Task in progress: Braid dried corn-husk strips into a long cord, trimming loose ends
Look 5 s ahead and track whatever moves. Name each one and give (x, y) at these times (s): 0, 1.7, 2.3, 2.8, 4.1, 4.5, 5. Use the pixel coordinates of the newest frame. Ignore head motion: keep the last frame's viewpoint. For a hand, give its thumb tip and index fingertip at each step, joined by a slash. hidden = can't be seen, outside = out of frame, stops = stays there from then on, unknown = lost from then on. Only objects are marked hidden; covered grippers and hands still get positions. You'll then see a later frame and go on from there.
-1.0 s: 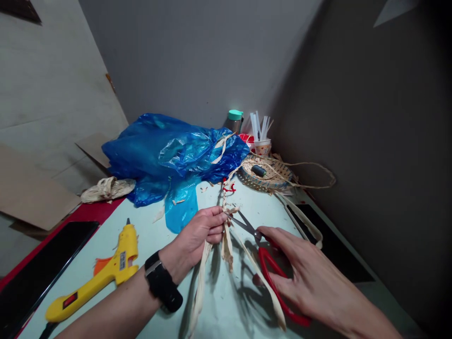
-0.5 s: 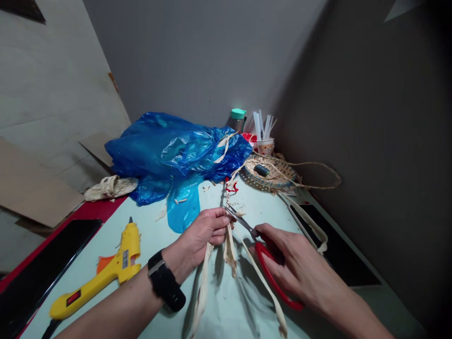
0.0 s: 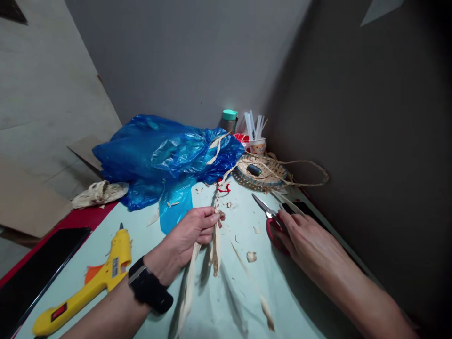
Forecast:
braided corn-husk cord: (216, 202) (217, 201) (221, 204) (224, 205) (227, 207) stops
left hand: (225, 217)/(219, 220) (225, 216)/(224, 220) (227, 220)/(232, 224) (226, 225)/(225, 239) (224, 227)/(226, 225) (240, 251)/(242, 256) (234, 223)/(232, 233)
right hand: (282, 229)/(281, 225) (281, 268)/(272, 267) (227, 218)/(225, 221) (232, 229)/(233, 235) (229, 223)/(230, 245) (231, 221)/(224, 233) (230, 228)/(228, 246)

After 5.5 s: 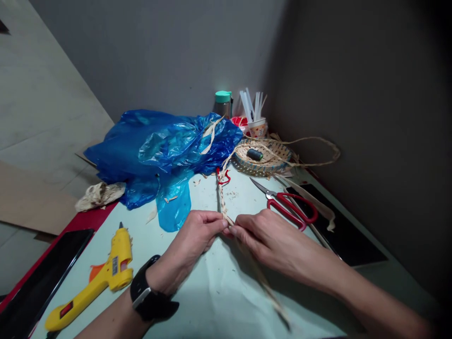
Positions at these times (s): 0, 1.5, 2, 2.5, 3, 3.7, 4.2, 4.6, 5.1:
red-handled scissors: (282, 202) (275, 200) (270, 210) (239, 230) (232, 223) (237, 226) (278, 201) (288, 205) (288, 205)
braided corn-husk cord: (223, 202) (219, 194) (217, 190) (219, 187) (214, 184) (218, 186) (220, 191) (222, 195) (220, 200)
left hand: (228, 222)/(228, 236) (219, 210)/(225, 220) (214, 202)/(217, 204) (217, 202)/(218, 205) (216, 200)/(218, 205) (219, 205)/(222, 207) unknown
right hand: (235, 228)/(247, 247) (281, 208)/(288, 208) (274, 223)/(272, 205) (245, 251)/(236, 218) (235, 230)/(229, 211) (242, 231)/(236, 220) (285, 208)/(287, 208) (221, 214)/(223, 209) (217, 221)/(223, 235)

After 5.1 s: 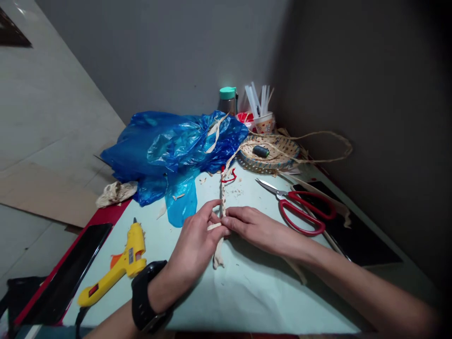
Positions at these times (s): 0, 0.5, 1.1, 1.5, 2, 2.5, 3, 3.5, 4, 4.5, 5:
left hand: (226, 224)/(226, 205) (224, 239)/(231, 247) (224, 215)/(227, 214) (234, 221)/(235, 229) (233, 219)/(227, 239) (227, 222)/(231, 235) (234, 226)/(240, 230) (225, 235)/(225, 249) (243, 261)/(239, 265) (234, 224)/(238, 228) (234, 225)/(227, 239)
right hand: (221, 218)/(227, 231) (224, 221)/(230, 241) (227, 220)/(232, 236) (234, 228)/(231, 238) (241, 231)/(242, 237) (236, 248)/(228, 251) (228, 219)/(232, 234) (227, 224)/(238, 244) (227, 229)/(231, 243) (227, 231)/(227, 227) (240, 241)/(233, 232)

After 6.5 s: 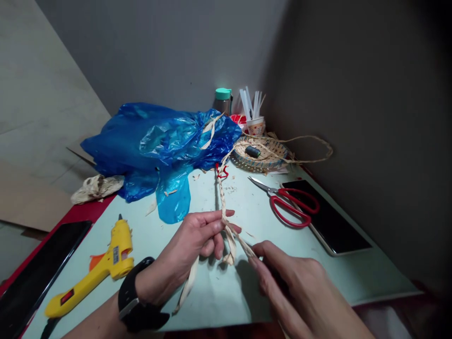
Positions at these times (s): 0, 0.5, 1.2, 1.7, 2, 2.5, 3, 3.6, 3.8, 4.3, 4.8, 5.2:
braided corn-husk cord: (223, 199) (224, 200) (222, 201) (222, 203) (219, 202) (218, 203) (216, 204) stops
long corn-husk strip: (256, 261) (253, 252) (253, 290) hidden hidden hidden hidden hidden hidden hidden hidden hidden
left hand: (228, 221)/(236, 217) (229, 221)/(236, 218) (229, 223)/(234, 221) (229, 231)/(232, 232) (226, 228)/(232, 225) (227, 236)/(233, 229) (214, 233)/(219, 238) (210, 240)/(212, 251) (219, 276)/(231, 271) (221, 227)/(224, 224) (224, 231)/(224, 236) (221, 231)/(220, 237)
right hand: (255, 265)/(257, 280) (250, 261)/(246, 276) (249, 244)/(244, 241) (236, 266)/(228, 271) (237, 276)/(222, 278) (222, 231)/(218, 234) (228, 237)/(227, 248) (221, 228)/(221, 242) (219, 231)/(216, 246) (222, 229)/(223, 247) (227, 235)/(220, 225) (230, 235)/(225, 232)

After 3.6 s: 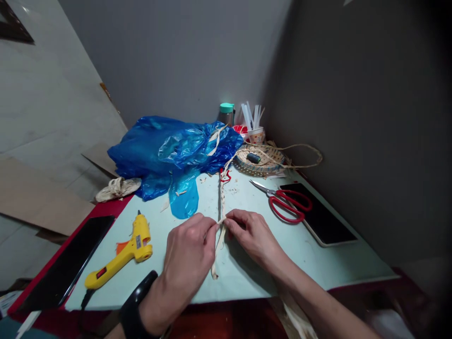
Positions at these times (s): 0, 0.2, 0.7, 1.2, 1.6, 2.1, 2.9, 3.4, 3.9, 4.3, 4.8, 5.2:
left hand: (218, 228)/(220, 239) (226, 256)/(235, 255) (227, 218)/(229, 216) (230, 222)/(229, 227) (227, 222)/(226, 228) (228, 221)/(226, 226) (228, 222)/(225, 229) (231, 224)/(232, 234) (229, 221)/(231, 231) (231, 221)/(233, 222) (232, 222)/(222, 214) (222, 231)/(223, 238)
right hand: (226, 220)/(227, 232) (225, 221)/(223, 234) (228, 218)/(228, 233) (232, 225)/(226, 217) (234, 225)/(230, 224) (252, 234)/(238, 228) (235, 231)/(240, 246) (242, 233)/(249, 250) (238, 251)/(227, 247) (230, 220)/(231, 228) (229, 222)/(234, 239) (231, 224)/(238, 246)

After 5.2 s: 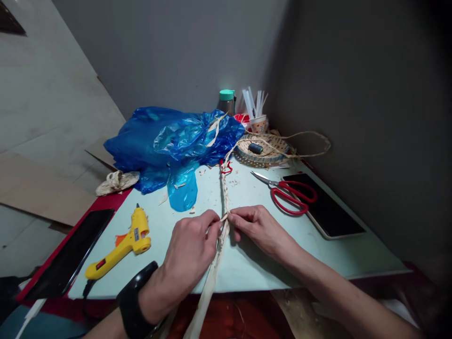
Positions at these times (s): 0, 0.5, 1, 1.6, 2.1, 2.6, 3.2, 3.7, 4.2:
left hand: (219, 223)/(221, 231) (231, 255)/(241, 235) (236, 215)/(236, 219) (236, 218)/(239, 221) (234, 220)/(236, 232) (231, 221)/(237, 226) (225, 225)/(226, 234) (236, 252)/(241, 233) (229, 219)/(233, 219)
right hand: (228, 216)/(236, 239) (234, 219)/(226, 232) (233, 216)/(233, 235) (235, 222)/(231, 220) (248, 235)/(240, 239) (239, 226)/(234, 220) (227, 221)/(227, 233) (230, 222)/(233, 239) (233, 222)/(231, 235)

